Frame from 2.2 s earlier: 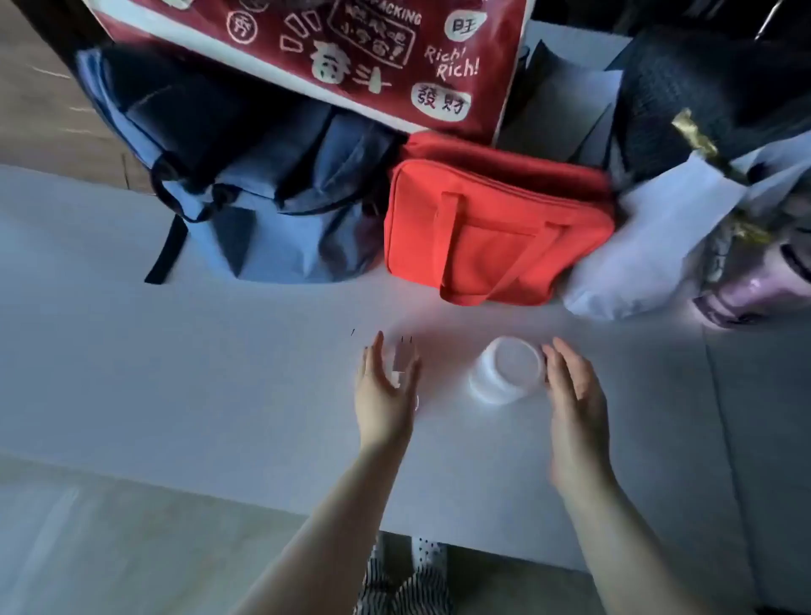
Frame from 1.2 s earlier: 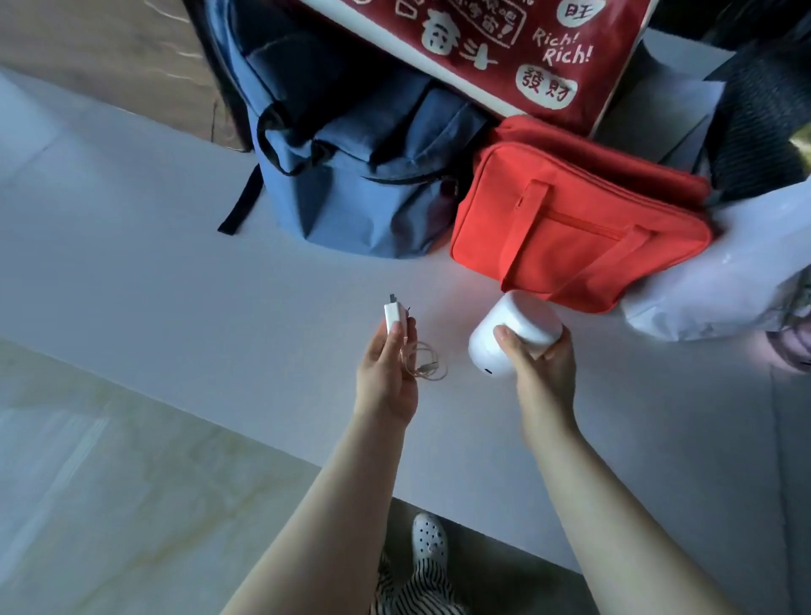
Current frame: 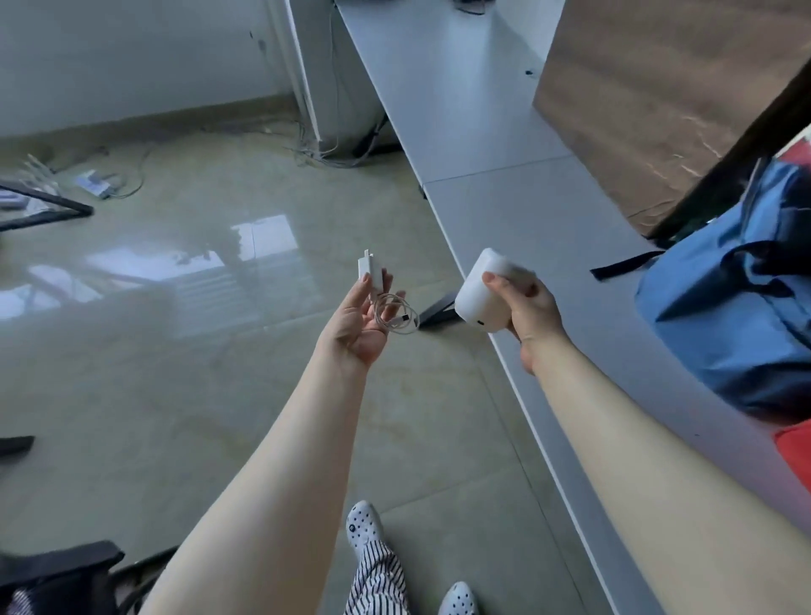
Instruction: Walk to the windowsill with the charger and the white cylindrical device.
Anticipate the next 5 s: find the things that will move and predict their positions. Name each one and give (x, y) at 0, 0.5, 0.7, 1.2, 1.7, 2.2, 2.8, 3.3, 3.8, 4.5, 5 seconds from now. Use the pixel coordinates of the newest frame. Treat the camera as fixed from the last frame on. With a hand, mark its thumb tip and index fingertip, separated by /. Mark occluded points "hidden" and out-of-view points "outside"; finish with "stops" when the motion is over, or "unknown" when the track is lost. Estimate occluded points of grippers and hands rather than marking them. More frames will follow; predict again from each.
white cylindrical device: (490, 290) (383, 230) (361, 213) (317, 164) (275, 105) (218, 68) (182, 23) outside outside outside outside
white charger with cable: (370, 274) (291, 227) (273, 215) (232, 169) (200, 109) (152, 70) (119, 23) outside outside outside outside
left hand: (373, 275)/(382, 275) (291, 227)/(300, 230) (273, 214)/(283, 219) (231, 165)/(240, 174) (202, 109)/(204, 109) (153, 71)/(156, 72) (118, 18)/(126, 31) outside outside outside outside
right hand: (485, 277)/(500, 270) (368, 210)/(386, 213) (345, 195)/(365, 197) (305, 149)/(321, 152) (261, 90)/(275, 94) (203, 52)/(219, 61) (166, 6)/(184, 18) outside outside outside outside

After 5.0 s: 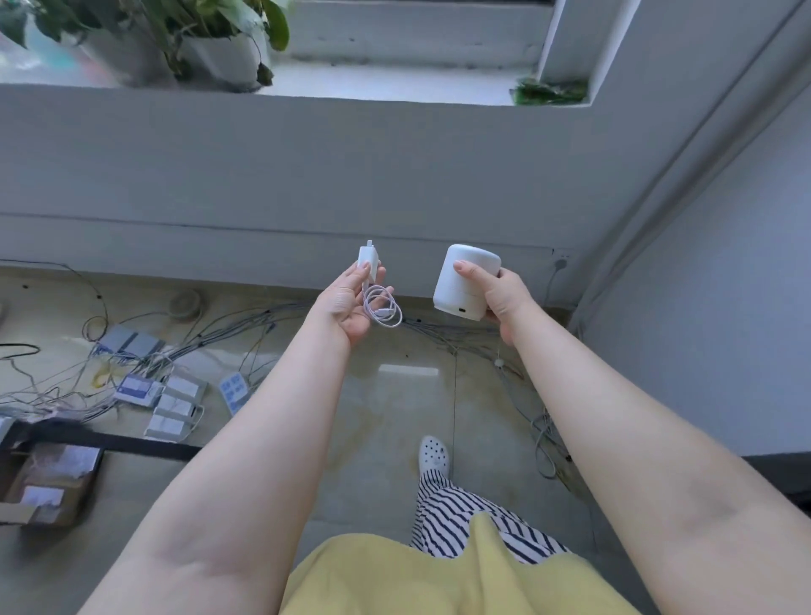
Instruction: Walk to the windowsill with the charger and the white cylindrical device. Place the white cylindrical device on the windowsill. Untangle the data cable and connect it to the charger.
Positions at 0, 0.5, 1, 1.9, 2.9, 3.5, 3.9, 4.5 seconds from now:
white cylindrical device: (465, 281) (452, 181) (421, 87) (419, 41) stops
white charger with cable: (369, 262) (369, 171) (351, 89) (346, 32) (348, 24) (339, 16) stops
left hand: (372, 266)/(375, 262) (372, 171)/(374, 175) (354, 86)/(357, 91) (352, 40)/(347, 30) (348, 23)/(356, 24) (340, 19)/(350, 23) (346, 19)/(354, 14) (342, 15)/(347, 7)
right hand: (457, 263)/(464, 269) (444, 162)/(452, 175) (412, 72)/(427, 85) (401, 41)/(436, 37) (373, 30)/(375, 27) (352, 35)/(354, 43) (354, 56)/(357, 47) (346, 38)/(339, 49)

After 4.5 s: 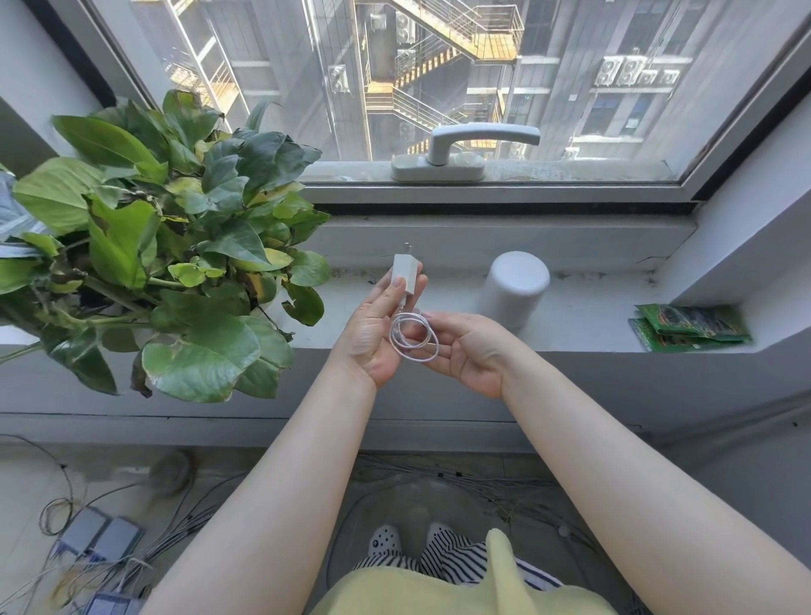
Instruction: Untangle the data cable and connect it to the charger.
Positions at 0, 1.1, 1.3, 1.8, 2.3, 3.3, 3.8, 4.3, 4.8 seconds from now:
white charger with cable: (404, 274) (372, 263) (362, 263) (331, 259) (351, 257) (385, 279) (395, 291) stops
left hand: (406, 279)/(411, 263) (376, 267)/(372, 253) (370, 269)/(354, 251) (340, 267)/(331, 261) (359, 266)/(350, 254) (394, 283)/(374, 277) (408, 296)/(382, 295) (407, 289)/(383, 298) (401, 281)/(376, 295)
right hand: (416, 316)/(402, 319) (481, 266)/(483, 267) (519, 247)/(520, 252) (579, 228)/(579, 221) (526, 232)/(532, 226) (436, 271)/(436, 275) (434, 289)/(435, 285) stops

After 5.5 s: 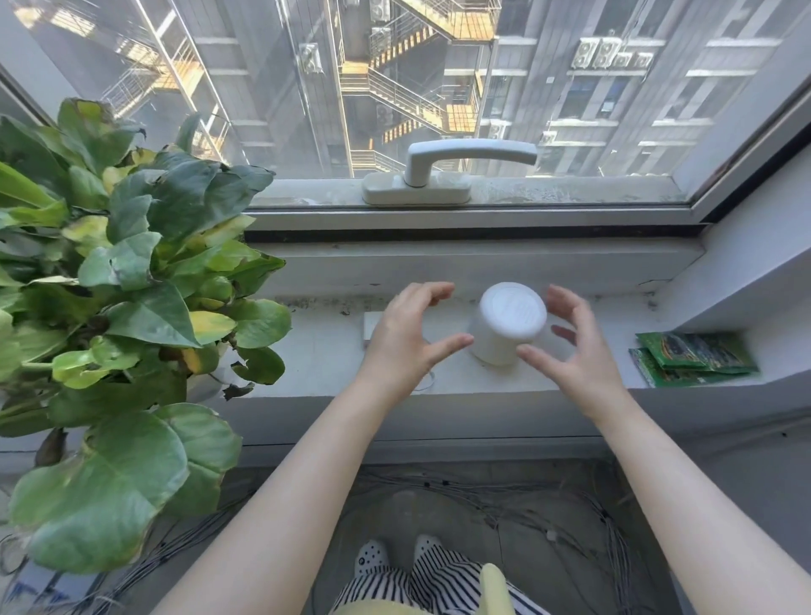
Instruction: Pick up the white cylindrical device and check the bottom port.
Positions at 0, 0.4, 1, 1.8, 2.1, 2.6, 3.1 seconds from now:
white cylindrical device: (507, 322) (507, 319) (482, 333) (495, 334) (477, 321) (470, 324) (469, 324)
left hand: (470, 339)/(452, 290) (505, 354)/(493, 289) (472, 305)/(463, 322) (488, 310)/(479, 292) (461, 295)/(465, 306) (457, 300)/(454, 313) (460, 302)/(448, 314)
right hand: (514, 348)/(543, 291) (498, 355)/(511, 297) (501, 314)/(479, 312) (495, 305)/(483, 306) (488, 302)/(472, 305) stops

